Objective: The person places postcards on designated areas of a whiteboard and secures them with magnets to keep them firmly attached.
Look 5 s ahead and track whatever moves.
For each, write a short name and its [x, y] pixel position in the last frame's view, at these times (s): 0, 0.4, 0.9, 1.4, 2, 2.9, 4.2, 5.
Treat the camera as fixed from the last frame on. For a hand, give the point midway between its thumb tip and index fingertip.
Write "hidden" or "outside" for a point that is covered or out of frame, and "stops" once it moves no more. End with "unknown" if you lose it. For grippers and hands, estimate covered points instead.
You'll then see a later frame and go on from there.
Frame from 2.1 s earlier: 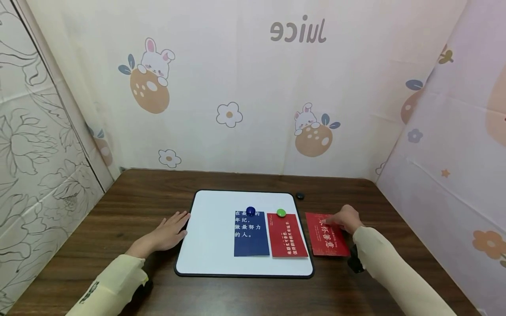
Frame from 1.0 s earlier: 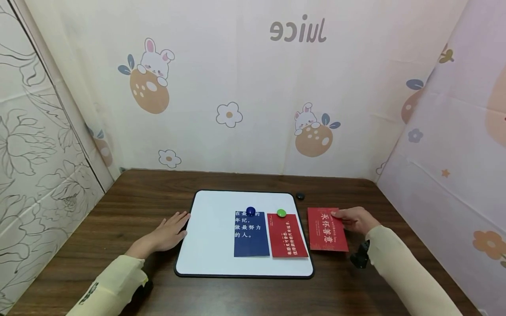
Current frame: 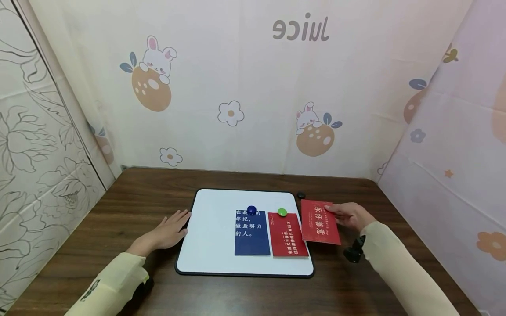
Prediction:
red postcard with four large characters: [320, 222] [311, 219] [301, 216] [292, 216] [281, 215] [263, 214] [243, 217] [229, 220]
right hand: [338, 208] [326, 204] [317, 201] [308, 199] [297, 198] [280, 198] [260, 200] [248, 200]

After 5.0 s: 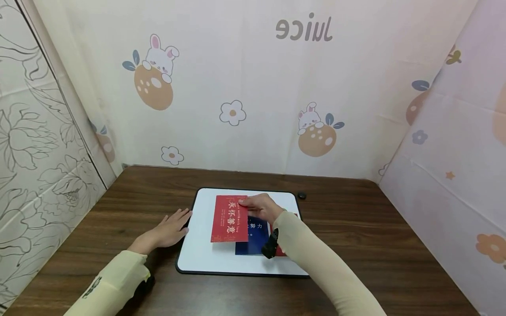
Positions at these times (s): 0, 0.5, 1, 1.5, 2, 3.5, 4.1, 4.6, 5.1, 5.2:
red postcard with four large characters: [230, 219] [224, 219] [220, 220] [217, 222] [217, 224] [215, 227] stops
right hand: [249, 200] [243, 200] [239, 200] [236, 203] [237, 205] [235, 210] stops

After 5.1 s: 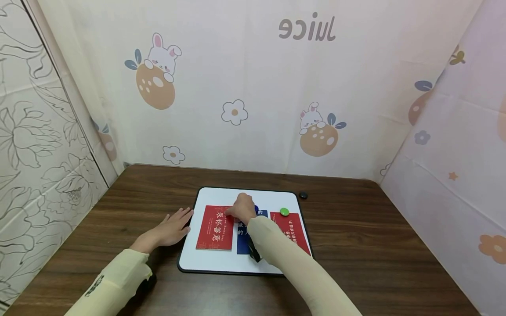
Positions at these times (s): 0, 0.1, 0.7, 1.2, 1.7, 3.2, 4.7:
right hand: [235, 211] [235, 211] [236, 209] [244, 202] [257, 193] [310, 184] [316, 191]

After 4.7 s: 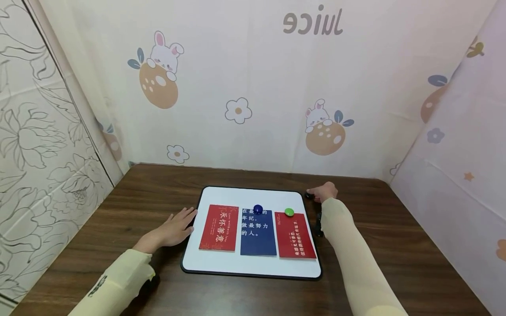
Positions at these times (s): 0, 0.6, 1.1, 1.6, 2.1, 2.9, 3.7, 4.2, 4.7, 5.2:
black round magnet: [309, 196] [309, 196] [310, 195] [310, 194] [306, 192] [294, 189] [281, 188] [267, 190] [256, 191] [250, 192]
right hand: [322, 191] [320, 193] [323, 192] [324, 192] [318, 190] [305, 187] [291, 186] [277, 188] [266, 189] [260, 190]

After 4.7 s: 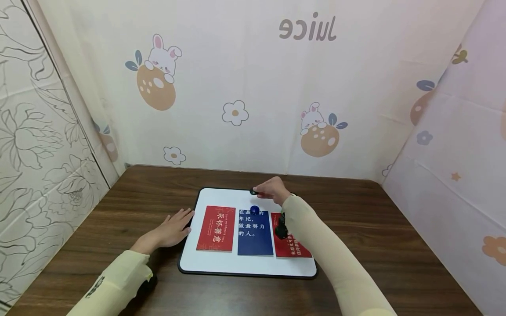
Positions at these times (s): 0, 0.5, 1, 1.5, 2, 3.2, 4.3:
black round magnet: [253, 191] [247, 193] [239, 196] [233, 198] [228, 202] [221, 205] [220, 207]
right hand: [263, 190] [256, 191] [247, 194] [242, 195] [236, 198] [230, 201] [227, 203]

